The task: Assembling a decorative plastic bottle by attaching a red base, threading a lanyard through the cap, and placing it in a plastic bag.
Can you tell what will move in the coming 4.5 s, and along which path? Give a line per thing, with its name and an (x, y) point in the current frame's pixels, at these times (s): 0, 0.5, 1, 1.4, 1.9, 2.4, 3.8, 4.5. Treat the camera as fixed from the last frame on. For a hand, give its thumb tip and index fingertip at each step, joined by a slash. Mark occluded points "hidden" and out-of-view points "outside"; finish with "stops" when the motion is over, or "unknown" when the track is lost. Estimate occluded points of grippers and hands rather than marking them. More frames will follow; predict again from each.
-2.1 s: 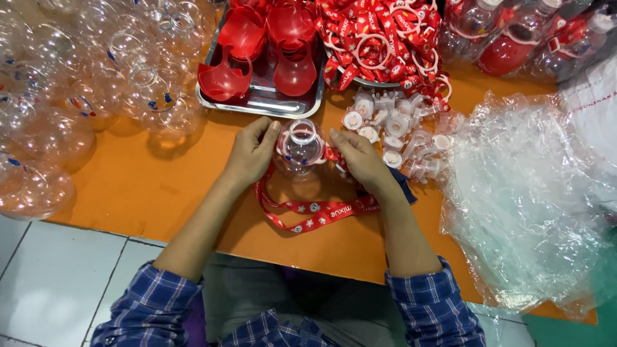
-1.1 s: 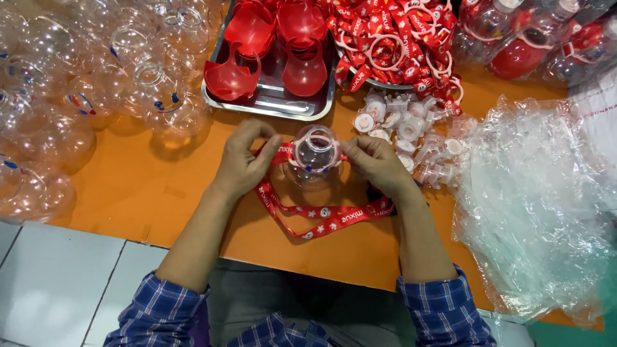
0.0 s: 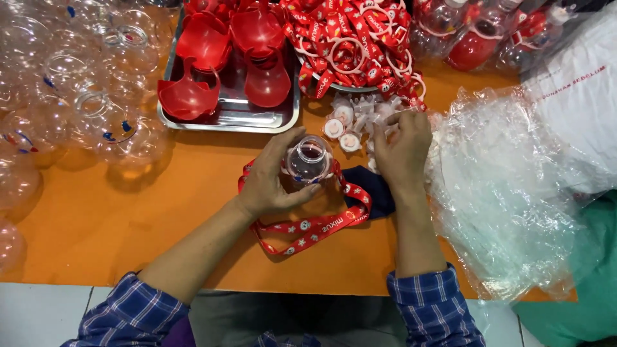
clear plastic bottle with red base: (309, 163) (301, 165) (297, 163) (299, 164) (299, 163) (302, 160) (303, 180) (318, 169)
white bottle cap: (388, 129) (317, 140) (307, 144) (308, 147) (309, 147) (310, 144) hidden hidden
left hand: (319, 187)/(302, 127) (319, 190)/(302, 128) (318, 187)/(301, 128) (319, 187)/(300, 133) (319, 186)/(300, 133) (320, 185)/(300, 131) (286, 134)/(301, 146) (288, 192)/(295, 160)
right hand: (371, 126)/(385, 125) (316, 157)/(333, 148) (306, 158)/(316, 146) (306, 163)/(301, 107) (298, 162)/(303, 102) (296, 166)/(302, 101) (329, 161)/(316, 163) (340, 168)/(334, 177)

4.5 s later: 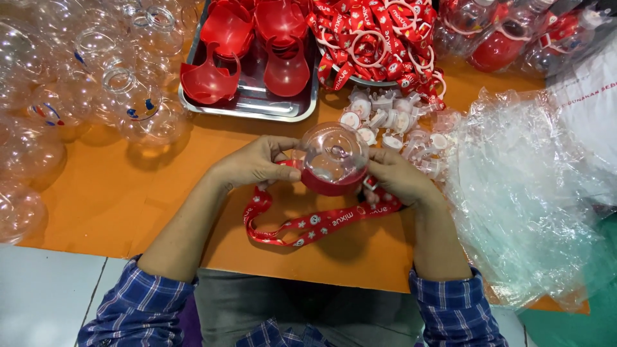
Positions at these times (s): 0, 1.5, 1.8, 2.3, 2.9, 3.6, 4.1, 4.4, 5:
clear plastic bag: hidden hidden hidden (546, 210) (542, 202) (517, 219) (380, 296) (348, 288) (316, 255)
left hand: (303, 180)/(311, 150) (322, 232)/(327, 220) (445, 278)/(446, 273) (445, 272)/(445, 270) (443, 282)/(444, 282) (474, 216)/(466, 213) (406, 154)/(403, 156) (338, 179)/(338, 190) (301, 170)/(301, 179)
right hand: (355, 160)/(348, 170) (487, 205)/(516, 193) (477, 204)/(504, 194) (481, 206)/(502, 188) (543, 184)/(537, 180) (562, 178)/(515, 146) (596, 184)/(458, 128) (394, 190)/(380, 164) (365, 166)/(359, 169)

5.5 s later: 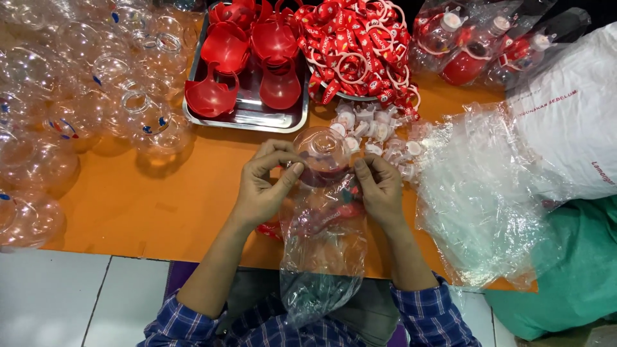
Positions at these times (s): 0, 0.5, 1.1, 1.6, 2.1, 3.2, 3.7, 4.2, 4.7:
clear plastic bag: (323, 241) (318, 238) (355, 191) (360, 162) (358, 161) (338, 154) (336, 152) (344, 161) (328, 160)
left hand: (301, 166)/(306, 166) (299, 147)/(297, 152) (295, 142)/(296, 150) (286, 154)/(292, 150) (318, 193)/(306, 126) (317, 189)/(309, 148) (318, 193)/(310, 152) (321, 205)/(312, 140) (321, 202)/(313, 139)
right hand: (360, 156)/(353, 171) (351, 148)/(350, 174) (348, 152)/(352, 166) (356, 162)/(355, 155) (357, 185)/(374, 155) (327, 190)/(342, 156) (346, 184)/(346, 183) (340, 191)/(351, 178) (318, 199)/(332, 139)

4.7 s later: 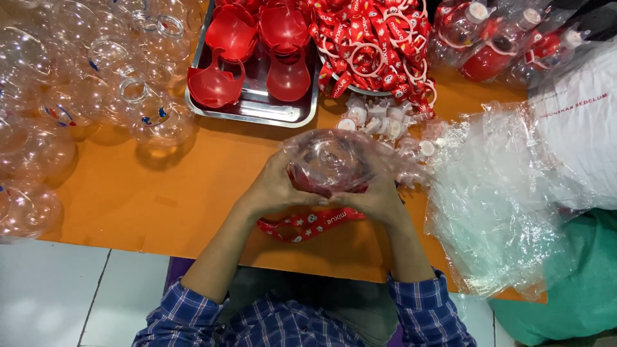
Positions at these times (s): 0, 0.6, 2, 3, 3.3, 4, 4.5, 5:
clear plastic bottle with red base: (329, 165) (329, 161) (329, 162) (323, 189) (312, 195) (292, 181) (286, 179) (291, 184)
red printed lanyard: (310, 223) (310, 223) (313, 220) (319, 240) (301, 226) (296, 131) (273, 137) (268, 128)
white bottle cap: hidden hidden hidden (320, 169) (310, 170) (294, 164) (288, 160) (295, 168)
clear plastic bag: (337, 160) (335, 158) (331, 158) (322, 196) (313, 201) (288, 186) (283, 185) (290, 186)
left hand: (328, 205)/(321, 136) (323, 215)/(311, 124) (330, 193)/(328, 162) (323, 158)/(320, 142) (296, 194)/(291, 142) (287, 141)/(302, 94) (250, 136)/(264, 171) (280, 177)/(275, 99)
right hand: (325, 200)/(343, 137) (338, 208)/(352, 141) (325, 183)/(330, 172) (363, 181)/(343, 177) (353, 189)/(342, 206) (322, 211)/(329, 173) (329, 106)/(294, 130) (302, 141)/(296, 121)

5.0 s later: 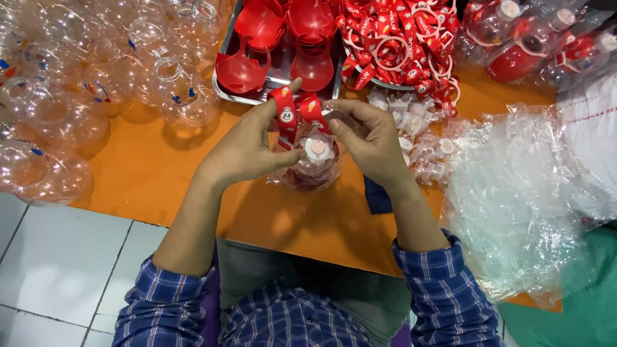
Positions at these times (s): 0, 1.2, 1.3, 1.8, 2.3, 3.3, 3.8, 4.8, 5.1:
clear plastic bottle with red base: (313, 162) (323, 156) (319, 160) (323, 153) (330, 151) (343, 156) (345, 154) (358, 156) (361, 157)
red printed lanyard: (294, 108) (278, 145) (280, 154) (269, 147) (286, 147) (297, 152) (309, 151) (320, 151) (322, 151)
white bottle cap: (317, 148) (323, 139) (316, 146) (318, 140) (324, 132) (343, 142) (345, 142) (353, 141) (357, 143)
clear plastic bag: (310, 166) (325, 162) (320, 164) (325, 165) (336, 159) (345, 164) (349, 161) (364, 162) (366, 164)
left hand: (302, 156)/(303, 79) (323, 198)/(312, 160) (302, 196)/(294, 160) (307, 171)/(286, 129) (322, 163)/(293, 95) (349, 171)/(323, 86) (359, 171)/(337, 89) (373, 165)/(361, 88) (372, 162)/(368, 92)
right hand: (326, 122)/(321, 103) (314, 195)/(374, 123) (309, 187)/(371, 122) (333, 175)/(347, 125) (369, 146)/(356, 139) (366, 127)/(361, 107) (379, 131)/(372, 122) (412, 132)/(398, 112) (397, 141)/(391, 138)

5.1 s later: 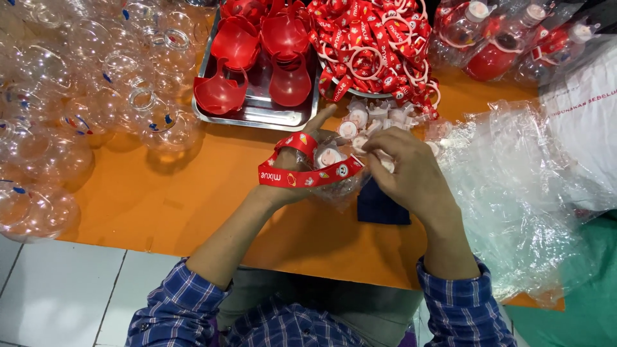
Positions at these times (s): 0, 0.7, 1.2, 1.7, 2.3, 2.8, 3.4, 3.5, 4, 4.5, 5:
clear plastic bottle with red base: (334, 172) (338, 173) (337, 175) (339, 176) (336, 182) (333, 181) (334, 186) (338, 189) (334, 190) (334, 190) (330, 197)
red printed lanyard: (294, 169) (297, 171) (298, 169) (301, 168) (273, 155) (341, 135) (358, 169) (375, 155) (388, 102) (390, 102) (373, 127)
white bottle cap: (329, 158) (335, 160) (335, 161) (338, 160) (339, 159) (334, 170) (335, 174) (341, 177) (337, 175) (337, 175) (334, 183)
clear plastic bag: (339, 178) (342, 181) (342, 182) (341, 183) (335, 188) (330, 185) (333, 197) (337, 201) (333, 201) (333, 201) (330, 208)
left hand: (345, 176)/(334, 107) (352, 178)/(345, 106) (352, 177)/(349, 109) (358, 174)/(351, 113) (312, 196)/(269, 92) (373, 35)/(387, 17) (440, 13)/(397, 21) (443, 17)/(410, 13) (366, 92)/(443, 23) (314, 147)/(330, 120) (302, 135)/(298, 129)
right hand: (369, 154)/(362, 151) (372, 147)/(368, 126) (382, 147)/(385, 142) (361, 189)/(364, 167) (366, 178)/(368, 170) (367, 178)/(367, 173) (378, 171)/(386, 135) (369, 177)/(397, 106) (390, 85)/(398, 67) (417, 42)/(430, 41) (406, 96)/(388, 103)

